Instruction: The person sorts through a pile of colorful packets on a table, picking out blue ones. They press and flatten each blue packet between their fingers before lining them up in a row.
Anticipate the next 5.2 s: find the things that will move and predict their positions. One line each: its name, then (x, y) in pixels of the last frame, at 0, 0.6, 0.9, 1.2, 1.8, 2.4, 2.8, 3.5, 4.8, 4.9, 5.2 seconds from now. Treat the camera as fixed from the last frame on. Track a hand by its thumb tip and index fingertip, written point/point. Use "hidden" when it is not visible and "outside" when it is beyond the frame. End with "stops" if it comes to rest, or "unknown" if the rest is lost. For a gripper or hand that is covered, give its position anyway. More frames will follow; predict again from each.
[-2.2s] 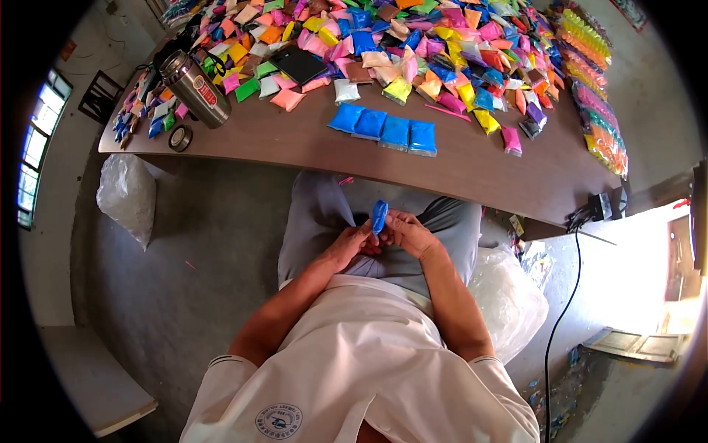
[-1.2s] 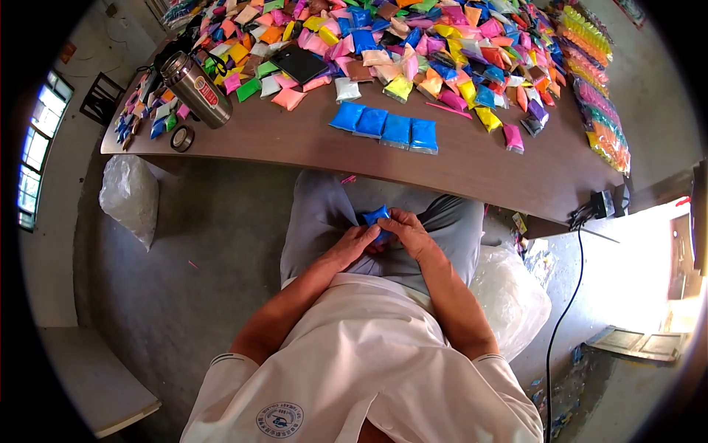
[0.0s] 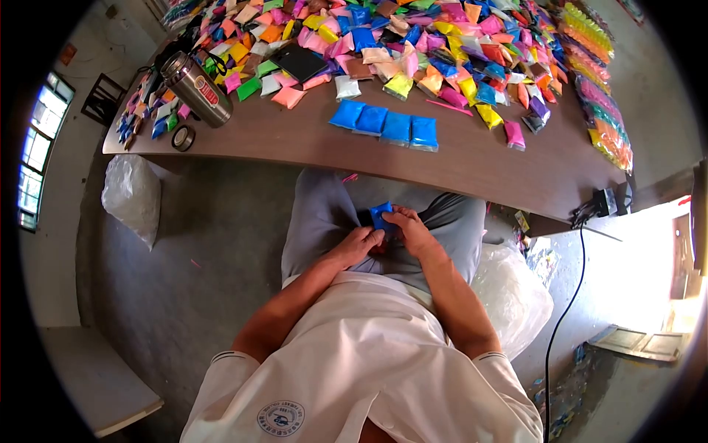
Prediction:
blue packet: (383, 217) (380, 213) (386, 211) (461, 145) (455, 137) (438, 131) stops
light blue packet: (486, 94) (486, 94) (486, 94) (486, 94) (486, 94) (486, 94) (486, 94) (486, 94) (468, 192) (427, 215) (389, 216)
left hand: (382, 233)/(383, 241) (381, 231)/(380, 244) (381, 231)/(382, 243) (385, 231)/(383, 244) (383, 230)/(382, 243) (383, 230)/(382, 243) (381, 229)/(381, 243) (381, 232)/(382, 243) (385, 229)/(384, 243) (381, 228)/(382, 243) (373, 217)/(382, 240)
right hand: (386, 218)/(381, 216) (383, 222)/(379, 220) (388, 219)/(390, 210) (458, 149)/(478, 133) (462, 138)/(471, 135) (446, 133)/(452, 128) (449, 137)/(453, 133) (495, 95)/(507, 87) (484, 173)/(476, 170) (434, 196)/(427, 203) (390, 212)/(384, 214)

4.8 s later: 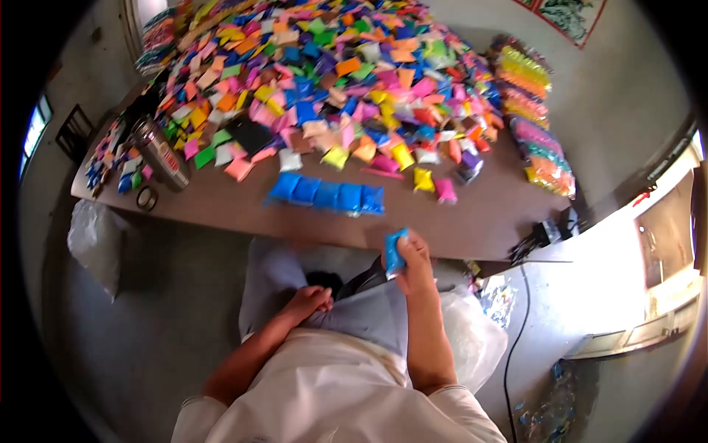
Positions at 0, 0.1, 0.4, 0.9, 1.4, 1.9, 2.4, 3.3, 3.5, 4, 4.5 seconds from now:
light blue packet: (395, 253) (362, 275) (331, 277) (328, 279) (376, 245) hidden hidden hidden hidden hidden hidden
blue packet: hidden hidden hidden hidden hidden hidden hidden (426, 133) (412, 163) (339, 281) (332, 282)
left hand: (329, 289)/(330, 302) (326, 288)/(328, 302) (316, 279)/(328, 299) (320, 287)/(326, 301) (320, 284)/(324, 303) (324, 289)/(325, 303) (320, 290)/(325, 301) (319, 288)/(324, 301) (321, 287)/(325, 301) (320, 285)/(327, 303) (328, 295)/(328, 303)
right hand: (408, 234)/(401, 232) (366, 259)/(360, 264) (332, 274)/(326, 276) (328, 285)/(324, 283) (379, 251)/(387, 237) (431, 154)/(432, 149) (397, 141)/(405, 124) (422, 142)/(421, 139) (416, 171)/(418, 162) (343, 289)/(342, 283) (333, 289)/(331, 285)

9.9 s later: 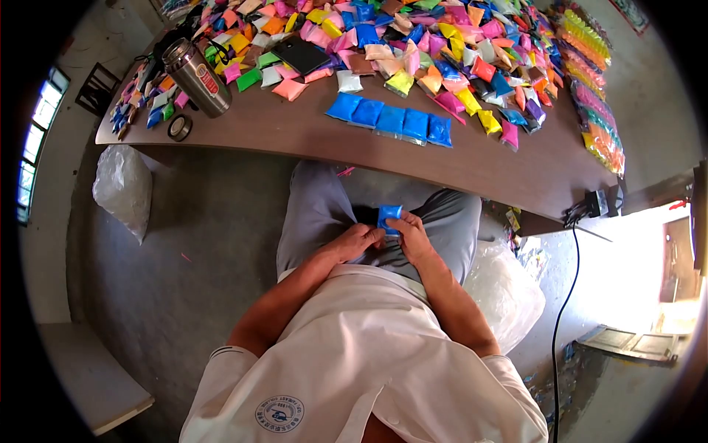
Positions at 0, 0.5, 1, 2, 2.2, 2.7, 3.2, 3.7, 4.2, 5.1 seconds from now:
blue packet: (389, 218) (389, 221) (393, 219) (462, 137) stops
blue packet: (448, 70) (448, 70) (448, 70) (448, 70) (448, 70) (448, 70) (447, 68) (438, 161) (381, 217) (386, 221)
right hand: (390, 220)/(384, 218) (386, 222)/(382, 222) (391, 223)/(392, 219) (466, 139)/(471, 128) (466, 137)/(469, 128) (469, 95)/(474, 88) (450, 75)/(453, 60) (448, 171)/(443, 163) (391, 226)/(387, 221) (385, 217)/(383, 220)

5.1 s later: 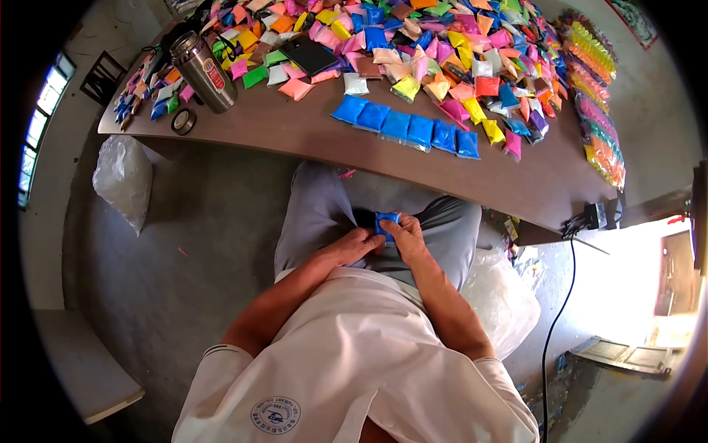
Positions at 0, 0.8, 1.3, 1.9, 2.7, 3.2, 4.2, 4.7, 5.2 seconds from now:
right hand: (385, 221)/(383, 224) (385, 219)/(382, 218) (384, 220)/(383, 215) (386, 223)/(382, 220) (389, 220)/(386, 218) (396, 210)/(389, 210) (385, 226)/(381, 226) (386, 227)/(382, 229) (388, 222)/(385, 222)

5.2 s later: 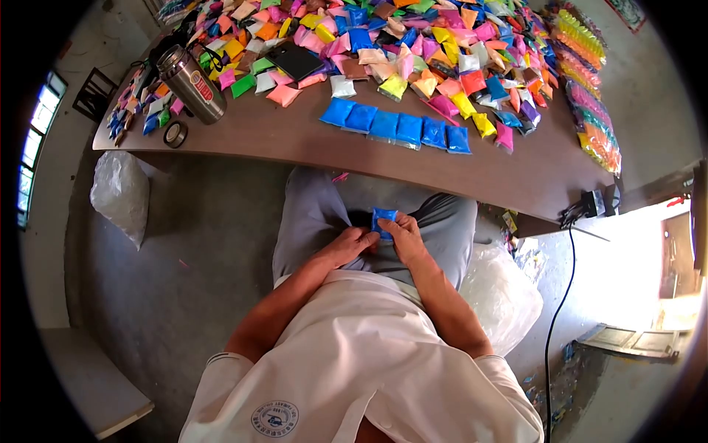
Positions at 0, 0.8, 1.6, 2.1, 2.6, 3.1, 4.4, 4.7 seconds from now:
blue packet: (384, 221) (383, 223) (383, 220) (382, 222) (459, 194) (482, 146) (475, 145) (475, 145)
right hand: (382, 222)/(379, 222) (382, 220)/(378, 222) (379, 224)/(378, 225) (380, 221)/(378, 223) (462, 196)/(465, 190) (487, 140)/(499, 134) (505, 113)/(505, 114) (448, 67)/(447, 57)

